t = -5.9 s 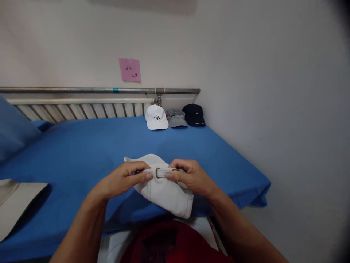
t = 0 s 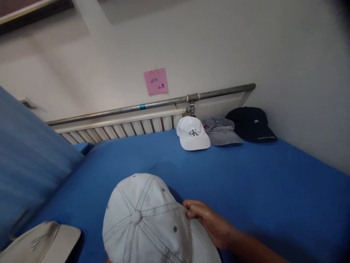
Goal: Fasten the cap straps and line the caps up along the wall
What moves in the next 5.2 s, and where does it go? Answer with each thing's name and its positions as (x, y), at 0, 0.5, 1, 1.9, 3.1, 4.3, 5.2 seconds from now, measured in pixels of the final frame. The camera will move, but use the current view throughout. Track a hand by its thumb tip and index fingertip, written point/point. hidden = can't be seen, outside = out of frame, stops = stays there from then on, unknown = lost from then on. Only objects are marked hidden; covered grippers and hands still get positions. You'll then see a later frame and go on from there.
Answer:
pale cap with dark polo logo: (155, 225) (157, 227) (173, 204) (176, 193) (184, 174) (166, 139) (166, 136)
right hand: (190, 215)/(193, 215) (190, 213)/(188, 213) (191, 196)/(190, 195) (194, 188)/(193, 187) (197, 172)/(192, 173) (191, 166)/(189, 167) (188, 172)/(186, 170)

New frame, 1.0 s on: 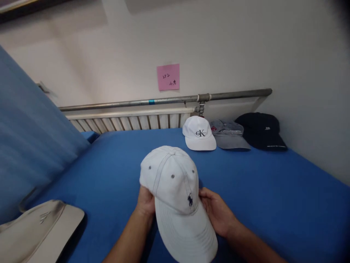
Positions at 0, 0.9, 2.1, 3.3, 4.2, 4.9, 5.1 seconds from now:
pale cap with dark polo logo: (176, 199) (180, 189) (188, 172) (172, 136) stops
left hand: (158, 170)/(165, 165) (152, 168)/(157, 164) (180, 188)/(177, 175) (167, 146)/(166, 142) (172, 148)/(170, 139) stops
right hand: (195, 194)/(194, 193) (197, 187)/(197, 186) (202, 172)/(196, 172) (197, 165)/(195, 166) (193, 171)/(191, 169) (191, 174)/(189, 171) (191, 175)/(188, 172)

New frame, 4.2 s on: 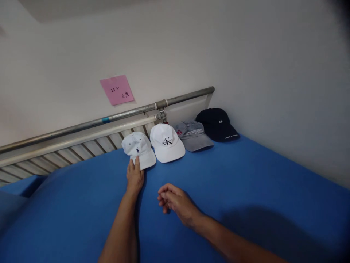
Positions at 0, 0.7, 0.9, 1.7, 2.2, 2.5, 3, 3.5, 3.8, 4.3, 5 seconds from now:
left hand: (141, 167)/(137, 157) (137, 171)/(136, 158) (138, 170)/(137, 158) (112, 232)/(107, 214) outside unknown
right hand: (162, 195)/(159, 193) (161, 199)/(158, 196) (161, 201)/(157, 198) (156, 210)/(158, 204) (160, 214)/(160, 210) (168, 216)/(166, 215) (185, 238)/(178, 221) (175, 240)/(178, 250) (177, 229)/(177, 236) (179, 223)/(174, 218) outside

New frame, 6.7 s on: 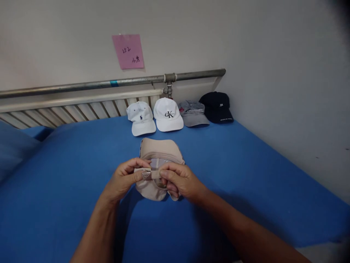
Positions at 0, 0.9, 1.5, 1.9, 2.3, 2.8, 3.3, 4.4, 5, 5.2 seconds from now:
left hand: (147, 172)/(147, 168) (145, 171)/(147, 170) (149, 171)/(150, 169) (149, 168)/(149, 167) (151, 173)/(150, 171) (152, 177)/(149, 175) (151, 177)/(149, 176) (156, 183)/(152, 179) (148, 173)/(149, 177) (153, 175)/(153, 174)
right hand: (160, 171)/(163, 179) (158, 170)/(159, 177) (156, 173)/(158, 180) (159, 173)/(158, 170) (160, 181)/(161, 171) (163, 184)/(162, 174) (164, 187)/(161, 176) (160, 188)/(162, 184) (160, 186)/(158, 180) (161, 186)/(158, 179)

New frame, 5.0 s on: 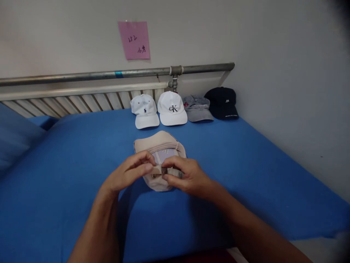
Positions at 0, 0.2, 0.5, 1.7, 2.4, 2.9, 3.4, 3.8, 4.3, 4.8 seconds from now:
left hand: (153, 163)/(154, 167) (158, 165)/(157, 164) (160, 173)/(158, 165) (156, 175)/(156, 166) (153, 174)/(157, 169) (153, 176)/(158, 161) (152, 170)/(155, 160) (156, 169)/(156, 156) (156, 162)/(153, 155) (158, 163)/(155, 155)
right hand: (164, 176)/(162, 170) (165, 176)/(162, 170) (161, 179)/(162, 175) (164, 168)/(170, 173) (163, 170)/(153, 167) (161, 174)/(152, 171) (161, 175)/(153, 179) (163, 169)/(163, 170) (166, 164)/(167, 167) (166, 164)/(166, 168)

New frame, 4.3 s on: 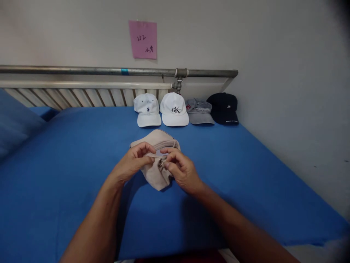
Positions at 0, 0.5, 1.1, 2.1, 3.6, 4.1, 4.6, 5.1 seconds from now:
left hand: (156, 159)/(154, 152) (158, 160)/(155, 153) (161, 164)/(158, 156) (162, 161)/(159, 156) (161, 161)/(157, 157) (162, 171)/(162, 162) (161, 169)/(159, 162) (162, 163)/(163, 164)
right hand: (166, 162)/(167, 165) (166, 162)/(166, 166) (165, 165)/(167, 168) (168, 164)/(167, 161) (163, 167)/(165, 169) (165, 168)/(167, 169) (167, 172)/(163, 166) (171, 168)/(165, 166)

